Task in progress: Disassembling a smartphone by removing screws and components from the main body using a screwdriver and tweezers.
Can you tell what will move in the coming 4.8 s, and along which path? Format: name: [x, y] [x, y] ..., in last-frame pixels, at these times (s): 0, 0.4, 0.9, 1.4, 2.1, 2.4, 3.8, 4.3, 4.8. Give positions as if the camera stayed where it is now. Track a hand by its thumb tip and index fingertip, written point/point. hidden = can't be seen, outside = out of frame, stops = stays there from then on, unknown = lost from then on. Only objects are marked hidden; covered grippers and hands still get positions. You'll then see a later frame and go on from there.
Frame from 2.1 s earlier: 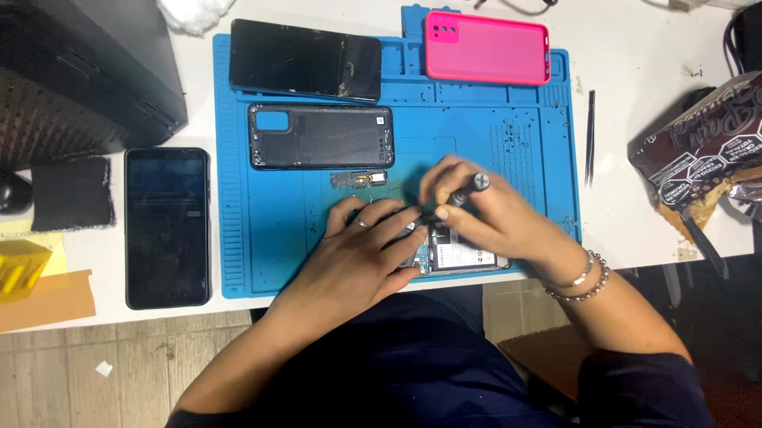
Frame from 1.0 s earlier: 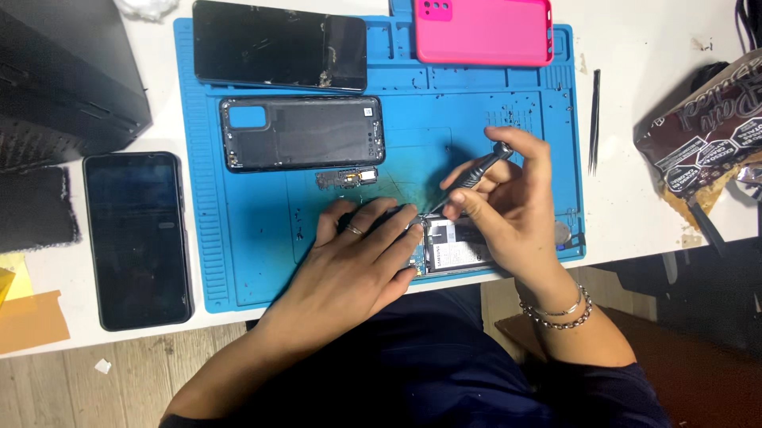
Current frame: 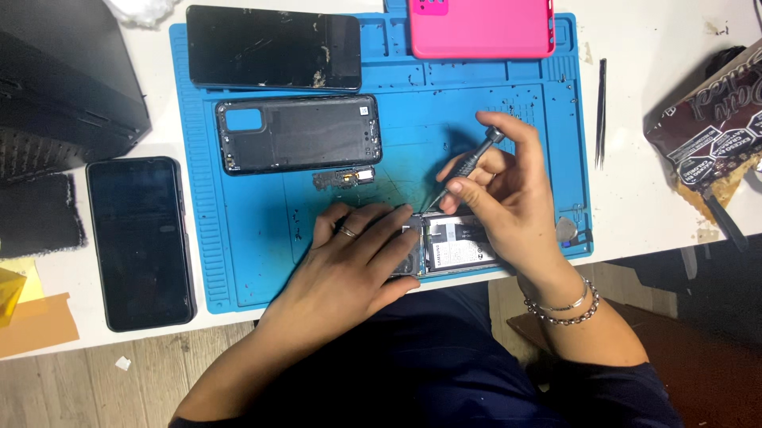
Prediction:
precision screwdriver: [462, 170] [448, 162] [428, 157] [426, 159] [439, 153] [540, 149] [514, 197] [468, 197] [458, 197]
right hand: [452, 184]/[480, 122] [437, 171]/[458, 102] [411, 167]/[425, 102] [408, 165]/[418, 105] [424, 161]/[447, 93] [519, 154]/[612, 94] [496, 207]/[566, 151] [449, 212]/[502, 157] [440, 213]/[492, 161]

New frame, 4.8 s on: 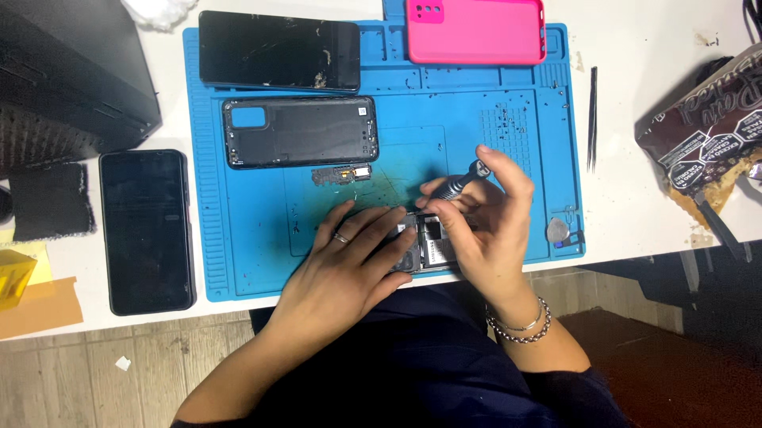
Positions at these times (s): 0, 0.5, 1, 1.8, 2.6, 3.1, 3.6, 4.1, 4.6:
precision screwdriver: [449, 190] [449, 203] [455, 209] [529, 260] [529, 274] [467, 291] [466, 292] [477, 313] [471, 299]
opened smartphone body with exposed battery: [436, 241] [436, 241] [436, 241] [462, 253] [462, 235] [460, 232] [460, 232] [468, 239] [468, 237]
left hand: [409, 280]/[410, 235] [410, 279]/[410, 235] [411, 279]/[410, 221] [412, 286]/[451, 235] [436, 258]/[452, 237] [437, 260]/[454, 236] [436, 261]/[453, 239] [424, 267]/[458, 250] [428, 265]/[451, 243]
right hand: [432, 206]/[481, 156] [436, 217]/[479, 180] [450, 224]/[493, 183] [523, 271]/[544, 243] [527, 293]/[543, 257] [470, 300]/[443, 283] [471, 300]/[440, 284] [485, 306]/[441, 275] [473, 309]/[449, 267]

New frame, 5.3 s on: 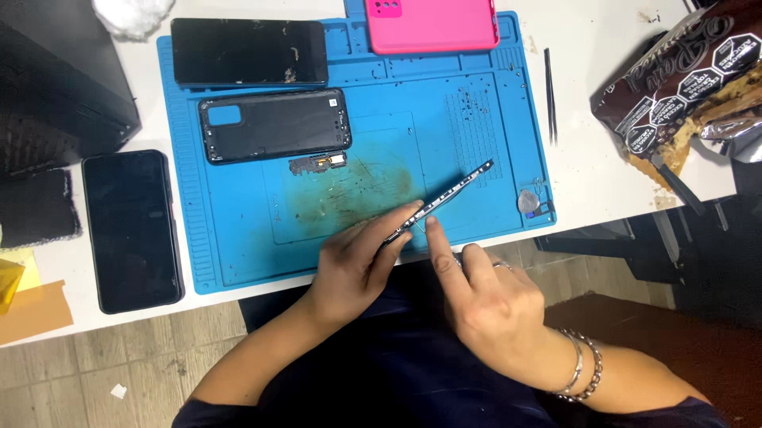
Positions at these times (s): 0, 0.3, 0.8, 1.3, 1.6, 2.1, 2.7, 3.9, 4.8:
precision screwdriver: [452, 257] [437, 247] [439, 267] [440, 246] [438, 242] [522, 203] [495, 193] [491, 191] [452, 230]
opened smartphone body with exposed battery: [437, 203] [432, 196] [436, 200] [430, 197] [426, 197] [418, 216] [415, 212] [428, 207] [440, 186]
left hand: [405, 237]/[413, 207] [401, 228]/[409, 201] [401, 236]/[410, 206] [398, 234]/[407, 203] [397, 233]/[405, 203] [389, 212]/[389, 180] [366, 259]/[362, 184] [385, 214]/[392, 173] [406, 201]/[426, 174]
right hand: [465, 259]/[432, 219] [444, 252]/[412, 247] [442, 251]/[413, 257] [434, 253]/[430, 219] [457, 230]/[426, 208] [501, 201]/[514, 164] [470, 192]/[471, 193] [483, 192]/[486, 170] [457, 239]/[441, 214]

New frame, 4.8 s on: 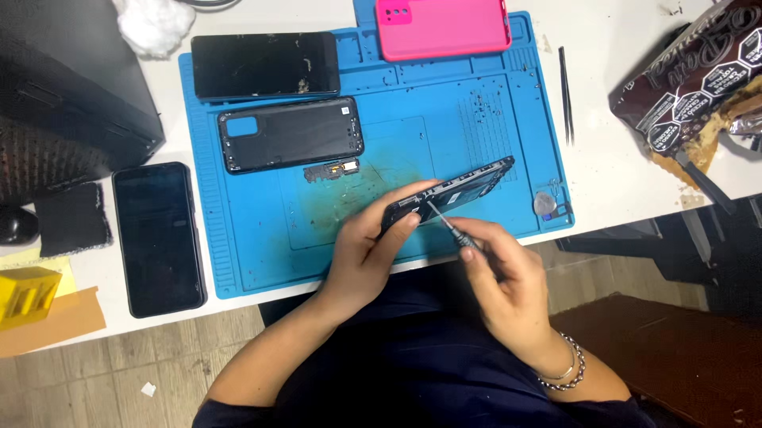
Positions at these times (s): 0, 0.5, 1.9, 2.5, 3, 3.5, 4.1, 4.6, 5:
precision screwdriver: [462, 239] [459, 248] [467, 262] [461, 270] [463, 258] [459, 251] [474, 280] [482, 269] [487, 257]
opened smartphone body with exposed battery: [449, 196] [453, 196] [454, 204] [455, 206] [448, 203] [444, 204] [455, 209] [455, 211] [459, 215]
left hand: [414, 213]/[434, 185] [417, 222]/[437, 190] [424, 239]/[439, 200] [422, 243]/[439, 205] [423, 243]/[430, 203] [421, 241]/[427, 206] [423, 244]/[438, 209] [422, 248]/[436, 211] [421, 251]/[440, 215]
right hand: [467, 248]/[451, 223] [465, 254]/[435, 236] [463, 271]/[443, 252] [463, 272]/[428, 246] [461, 264]/[448, 228] [462, 242]/[442, 227] [474, 262]/[442, 273] [467, 267]/[459, 252] [483, 257]/[488, 271]

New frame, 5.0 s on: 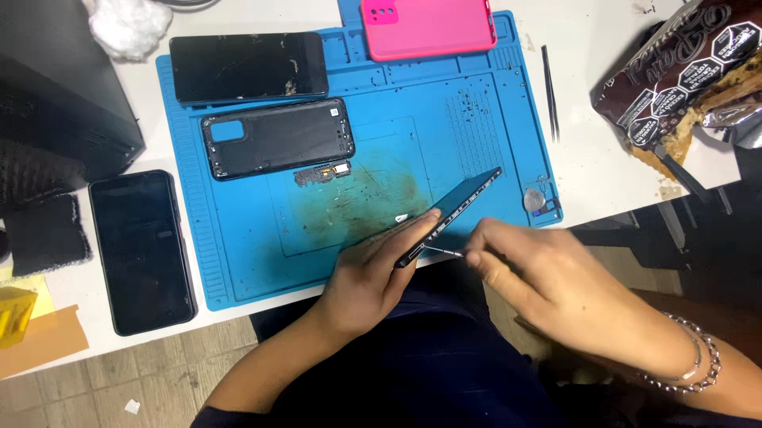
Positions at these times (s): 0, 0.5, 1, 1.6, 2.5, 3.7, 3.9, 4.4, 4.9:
precision screwdriver: [479, 258] [467, 269] [465, 271] [514, 250] [475, 190] [423, 207] [423, 207] [422, 209] [437, 196]
opened smartphone body with exposed battery: [449, 218] [446, 216] [446, 217] [403, 212] [395, 227] stops
left hand: [412, 255]/[431, 218] [413, 252]/[429, 217] [417, 252]/[430, 219] [378, 232]/[381, 199] [364, 273]/[358, 207] [372, 270]/[368, 217] [369, 264]/[368, 214] [377, 260]/[369, 224] [364, 267]/[361, 218]
right hand: [475, 259]/[479, 272] [464, 265]/[443, 269] [451, 266]/[454, 248] [484, 244]/[503, 218] [453, 189]/[457, 170] [422, 216]/[418, 198] [419, 217]/[416, 198] [419, 217]/[417, 200] [438, 210]/[439, 177]

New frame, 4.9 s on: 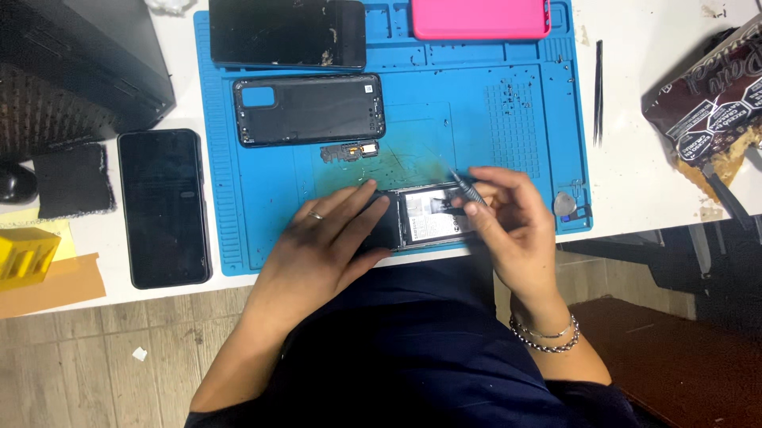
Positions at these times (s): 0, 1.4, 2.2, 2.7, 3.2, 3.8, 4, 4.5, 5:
precision screwdriver: [468, 190] [542, 160] [549, 175] [552, 176] [482, 168] [450, 154] [451, 155] [431, 155] [429, 153]
left hand: [384, 253]/[388, 204] [436, 178]/[424, 187] [386, 198]/[398, 172] [372, 249]/[384, 194] [394, 248]/[394, 173] [389, 246]/[397, 176] [388, 239]/[396, 173] [389, 239]/[396, 172] [390, 237]/[393, 190]
right hand: [467, 205]/[473, 171] [536, 174]/[551, 151] [554, 184]/[567, 175] [550, 184]/[572, 180] [472, 178]/[498, 145] [448, 166]/[489, 119] [448, 170]/[491, 122] [453, 166]/[454, 123] [432, 169]/[441, 128]

